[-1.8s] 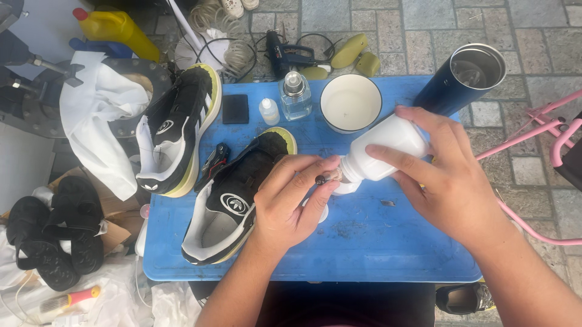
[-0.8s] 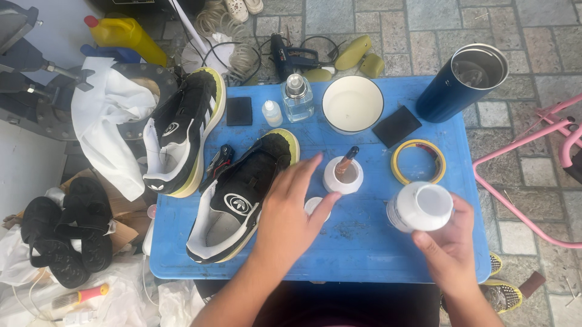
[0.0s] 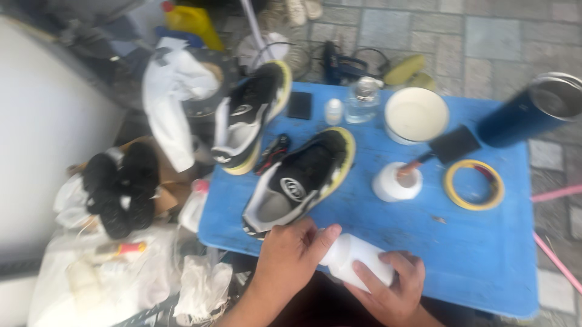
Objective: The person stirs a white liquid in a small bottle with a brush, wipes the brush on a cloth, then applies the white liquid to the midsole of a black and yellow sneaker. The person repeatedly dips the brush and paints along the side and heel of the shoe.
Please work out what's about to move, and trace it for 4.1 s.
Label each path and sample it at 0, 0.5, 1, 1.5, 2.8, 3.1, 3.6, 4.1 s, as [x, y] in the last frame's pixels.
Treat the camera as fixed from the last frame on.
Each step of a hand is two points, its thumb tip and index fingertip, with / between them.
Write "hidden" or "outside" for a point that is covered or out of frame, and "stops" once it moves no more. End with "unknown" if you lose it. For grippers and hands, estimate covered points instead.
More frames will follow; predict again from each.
large white plastic bottle: [357, 261] [274, 270] [254, 281] [171, 264] hidden hidden hidden hidden
brown brush with black-tipped handle: [415, 164] [415, 164] [415, 164] [415, 164] [415, 164] [428, 172] [427, 201] [438, 200]
white round bottle cap: [326, 245] [211, 271] [192, 287] hidden hidden hidden hidden hidden
left hand: [340, 229]/[316, 241] [243, 244]/[239, 257] [173, 281]/[175, 232] [178, 262]/[149, 243] [187, 250]/[159, 238] [414, 210]/[382, 145] [407, 205]/[401, 162] [411, 205]/[398, 164]
right hand: [347, 273]/[358, 263] [270, 283]/[276, 257] [256, 310]/[262, 251] [332, 255]/[337, 212] [434, 187]/[445, 143] [432, 176]/[435, 161] [430, 215]/[436, 193] [438, 208]/[444, 193]

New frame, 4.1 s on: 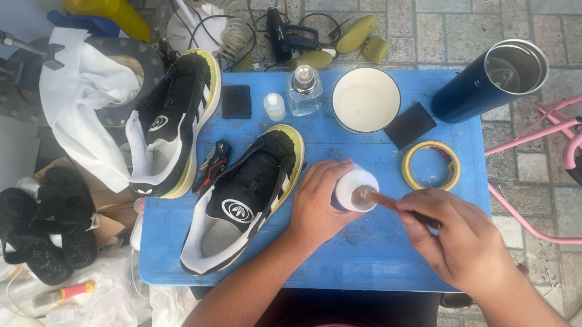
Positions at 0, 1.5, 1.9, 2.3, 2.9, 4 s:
brown brush with black-tipped handle: [395, 204] [394, 215] [411, 199] [406, 188] [399, 201] [406, 193]
right hand: [394, 217]/[399, 201] [400, 226]/[395, 206] [407, 208]/[400, 196] [406, 196]/[400, 187] [400, 204]/[395, 195] [404, 195]/[400, 187]

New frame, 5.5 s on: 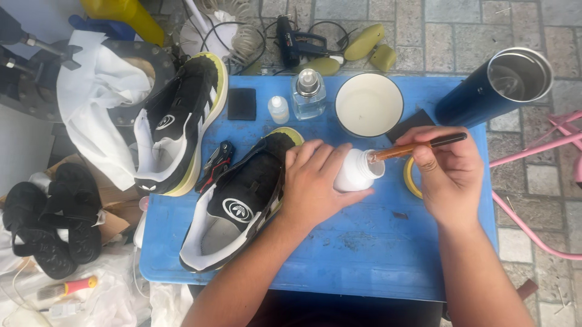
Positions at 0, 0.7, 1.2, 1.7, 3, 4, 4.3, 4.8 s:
small white wide-mouth bottle: [357, 170] [358, 178] [354, 174] [366, 179] [364, 176] [368, 174] [365, 172] [364, 167]
brown brush with black-tipped handle: [414, 148] [408, 168] [398, 168] [411, 175] [409, 170] [426, 164] [424, 160] [429, 159]
left hand: [368, 194]/[349, 148] [369, 200]/[355, 155] [367, 196]/[350, 154] [372, 197]/[359, 156] [371, 198]/[361, 153] [372, 194]/[359, 150] [369, 193]/[356, 149] [363, 187]/[353, 144]
right hand: [415, 153]/[419, 147] [412, 168]/[412, 162] [403, 173]/[401, 166] [418, 176]/[418, 167] [416, 173]/[416, 166] [419, 171]/[419, 166] [423, 165]/[423, 158] [427, 166]/[428, 160]

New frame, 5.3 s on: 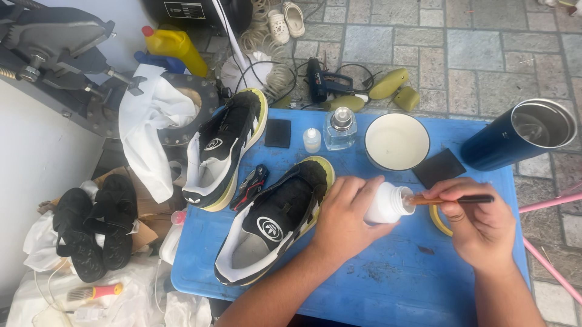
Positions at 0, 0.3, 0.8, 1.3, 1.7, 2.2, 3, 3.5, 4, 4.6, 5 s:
small white wide-mouth bottle: [389, 203] [390, 203] [381, 198] [382, 197] [382, 200] [382, 201] [386, 204] [387, 207] [383, 203] [381, 203] [376, 199]
brown brush with black-tipped handle: [446, 200] [448, 201] [433, 224] [419, 214] [460, 217] [474, 212] [425, 213] [429, 209] [409, 233] [413, 219] [414, 219]
left hand: [392, 222]/[380, 180] [394, 221]/[381, 179] [387, 214]/[379, 174] [385, 217]/[380, 175] [389, 217]/[379, 174] [392, 220]/[378, 176] [394, 221]/[381, 180] [398, 232]/[384, 184] [386, 220]/[379, 181] [383, 221]/[376, 180] [379, 216]/[374, 177]
right hand: [445, 206]/[449, 198] [450, 205]/[453, 201] [428, 229]/[436, 226] [407, 217]/[419, 208] [473, 229]/[484, 215] [497, 222]/[509, 210] [414, 218]/[425, 208] [422, 214]/[426, 204] [404, 234]/[409, 227] [406, 224]/[416, 213] [407, 222]/[412, 214]

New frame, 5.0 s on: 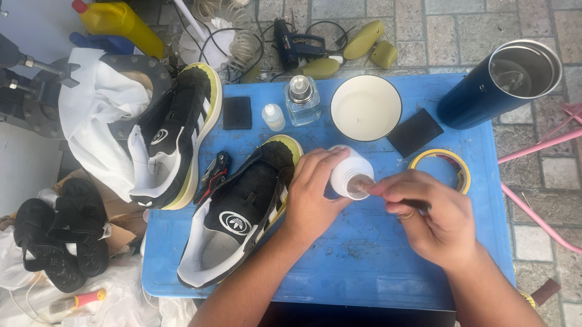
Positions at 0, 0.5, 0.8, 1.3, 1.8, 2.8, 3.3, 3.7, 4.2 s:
small white wide-mouth bottle: [351, 174] [362, 191] [362, 192] [363, 189] [374, 194] [376, 195] [377, 196] [371, 196] [371, 196]
brown brush with black-tipped handle: [389, 195] [397, 187] [396, 186] [392, 197] [433, 196] [438, 190] [432, 195] [429, 198] [428, 198]
left hand: [356, 192]/[346, 151] [376, 217]/[361, 165] [376, 220]/[362, 168] [377, 210]/[362, 166] [368, 217]/[375, 170] [370, 215]/[373, 171] [371, 213]/[374, 171] [369, 217]/[371, 173] [371, 215]/[369, 172]
right hand: [382, 199]/[386, 191] [391, 194]/[398, 180] [389, 187]/[392, 189] [374, 197]/[383, 203] [441, 190]/[421, 189] [440, 181]/[422, 184] [437, 183]/[420, 185] [429, 188]/[413, 198] [429, 187]/[411, 197]

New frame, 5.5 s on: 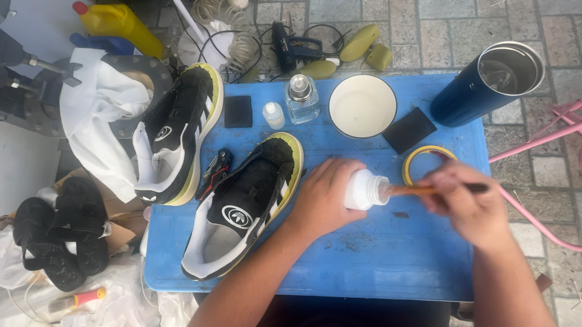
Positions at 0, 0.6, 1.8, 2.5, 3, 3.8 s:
brown brush with black-tipped handle: [429, 191] [419, 180] [424, 193] [416, 195] [425, 195] [420, 198]
right hand: [432, 178]/[416, 186] [439, 218]/[436, 197] [422, 182]/[408, 189] [417, 187]/[403, 193] [425, 187]/[411, 189] [420, 191]/[414, 195]

